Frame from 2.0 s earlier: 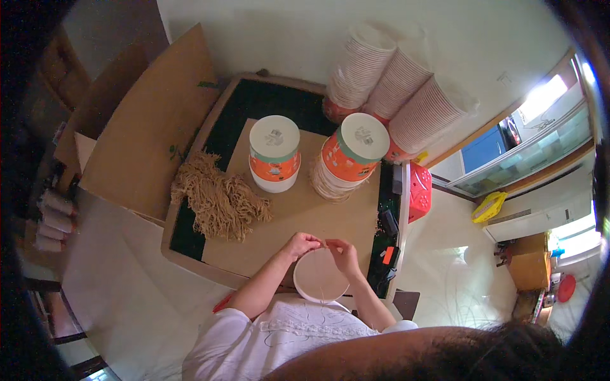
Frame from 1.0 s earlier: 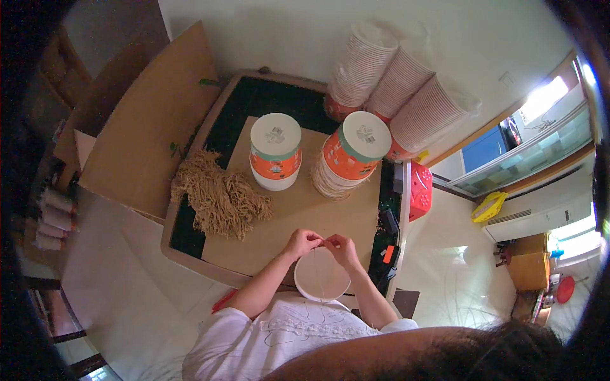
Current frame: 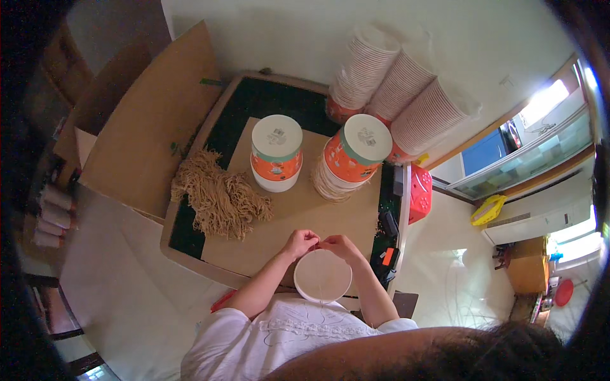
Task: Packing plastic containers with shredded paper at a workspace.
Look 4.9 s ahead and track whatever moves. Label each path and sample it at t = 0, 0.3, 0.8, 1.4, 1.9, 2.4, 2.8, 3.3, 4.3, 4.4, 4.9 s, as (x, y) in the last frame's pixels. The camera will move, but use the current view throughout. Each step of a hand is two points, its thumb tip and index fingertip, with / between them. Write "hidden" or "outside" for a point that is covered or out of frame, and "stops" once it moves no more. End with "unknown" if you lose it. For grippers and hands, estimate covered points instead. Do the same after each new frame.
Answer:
tan twine string: (318, 257) (317, 257) (318, 257) (317, 257) (316, 257) (316, 257) (315, 257) (319, 255) (319, 243) stops

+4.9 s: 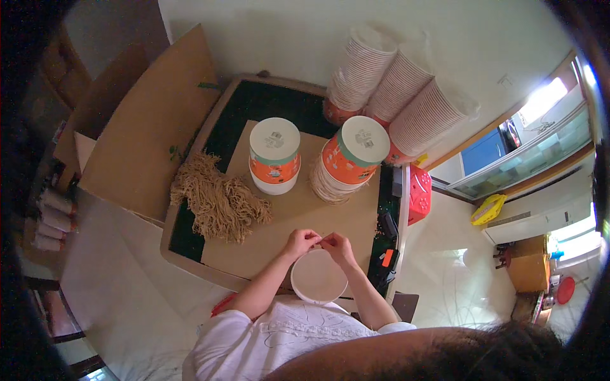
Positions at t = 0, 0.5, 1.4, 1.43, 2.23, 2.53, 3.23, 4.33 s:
tan twine string: (318, 248) (318, 248) (310, 249) (310, 249) (315, 255) (315, 255) (313, 259) hidden
left hand: (319, 239)/(319, 239) (318, 235)/(316, 236) (308, 234)/(306, 235) (308, 235)/(306, 235) (318, 246)/(316, 248) (318, 245)/(316, 246) (316, 245)/(314, 244) (297, 252)/(297, 248)
right hand: (322, 243)/(324, 242) (321, 241)/(322, 243) (325, 248)/(322, 250) (325, 248)/(322, 251) (324, 244)/(319, 248) (322, 246)/(319, 251) (320, 247)/(318, 251) (340, 261)/(343, 257)

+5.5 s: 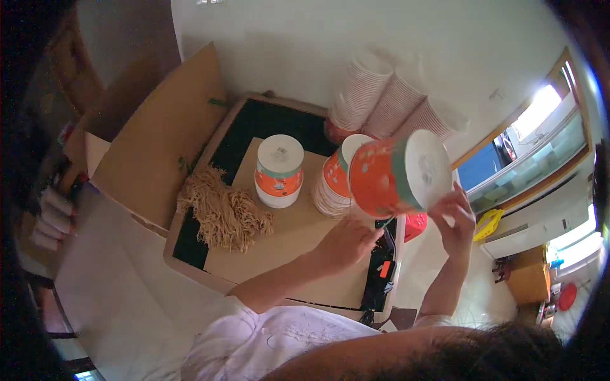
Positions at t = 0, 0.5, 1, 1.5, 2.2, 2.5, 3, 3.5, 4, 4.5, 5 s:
orange paper bucket: (398, 174) (367, 153) (358, 161) stops
left hand: (368, 251)/(379, 237) (363, 209)/(363, 207) (350, 209)/(353, 205) (343, 211)/(346, 206) (332, 206)/(332, 204) (335, 204)/(333, 202) (333, 206)/(333, 203) (330, 210)/(332, 206) (278, 213)/(276, 214) (255, 179)/(256, 179) (253, 181)/(255, 181)
right hand: (431, 215)/(436, 208) (398, 171)/(398, 165) (393, 173)/(393, 168) (385, 176)/(387, 172) (379, 177)/(380, 171) (381, 176)/(381, 170) (383, 176)/(381, 168) (381, 178)/(377, 171) (324, 211)/(323, 207) (304, 192)/(304, 197) (303, 189)/(304, 195)

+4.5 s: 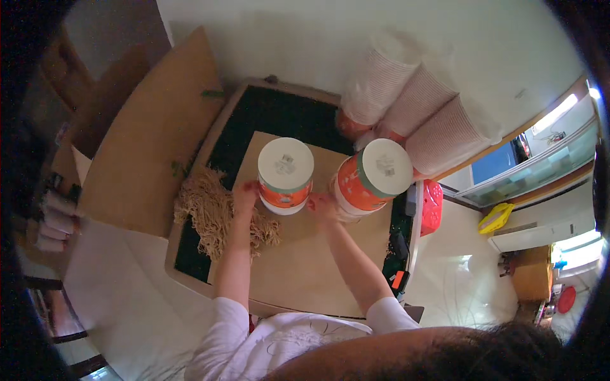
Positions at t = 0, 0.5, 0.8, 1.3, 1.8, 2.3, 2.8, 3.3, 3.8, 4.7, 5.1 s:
orange paper bucket: (285, 172) (281, 173) (280, 168) (262, 200) (328, 259) (325, 266) stops
tan twine string: hidden hidden hidden hidden hidden hidden (307, 298) (327, 298) (331, 298) (305, 261) (299, 248)
left hand: (253, 184)/(255, 184) (252, 186)/(254, 186) (248, 182)/(250, 182) (239, 193)/(244, 188) (238, 239)/(237, 238) (240, 221)/(240, 215) (305, 298)/(302, 298) (319, 315)/(318, 313) (329, 301)/(334, 294) (301, 259)/(300, 262) (289, 247)/(293, 241)
right hand: (310, 196)/(309, 202) (308, 195)/(309, 202) (307, 191)/(307, 198) (326, 201)/(321, 200) (341, 287)/(341, 282) (338, 294)/(339, 285) (317, 296)/(308, 295) (348, 281)/(339, 282) (335, 298)/(330, 303) (310, 264)/(311, 264) (303, 251)/(305, 251)

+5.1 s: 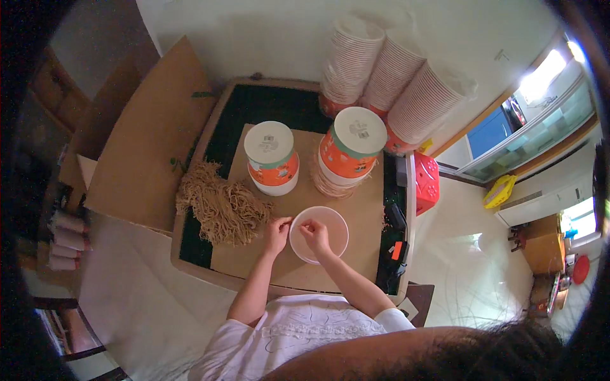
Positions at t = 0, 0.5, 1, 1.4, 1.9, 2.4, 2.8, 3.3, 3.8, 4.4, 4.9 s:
orange paper bucket: (319, 235) (321, 235) (328, 236) (339, 240) (332, 264) (330, 268) (328, 268) stops
tan twine string: (295, 224) (294, 225) (292, 241) (307, 227) (317, 232) (319, 237) (319, 235) (320, 238) (322, 239) (324, 237) (318, 239)
left hand: (287, 224)/(289, 218) (289, 227)/(292, 220) (295, 231)/(298, 229) (307, 227)/(308, 229) (318, 228)/(319, 230) (317, 242)/(316, 240) (317, 240)/(318, 239) (317, 236)/(320, 240) (319, 239)/(322, 239) (318, 240)/(320, 239) (314, 237)/(317, 236)
right hand: (301, 227)/(302, 227) (298, 226)/(300, 225) (291, 258)/(288, 251) (309, 224)/(312, 220) (319, 233)/(323, 232) (324, 233)/(324, 232) (325, 232)/(323, 232) (326, 237)/(325, 236) (327, 244)/(325, 241) (330, 240)/(327, 236) (324, 240)/(323, 240)

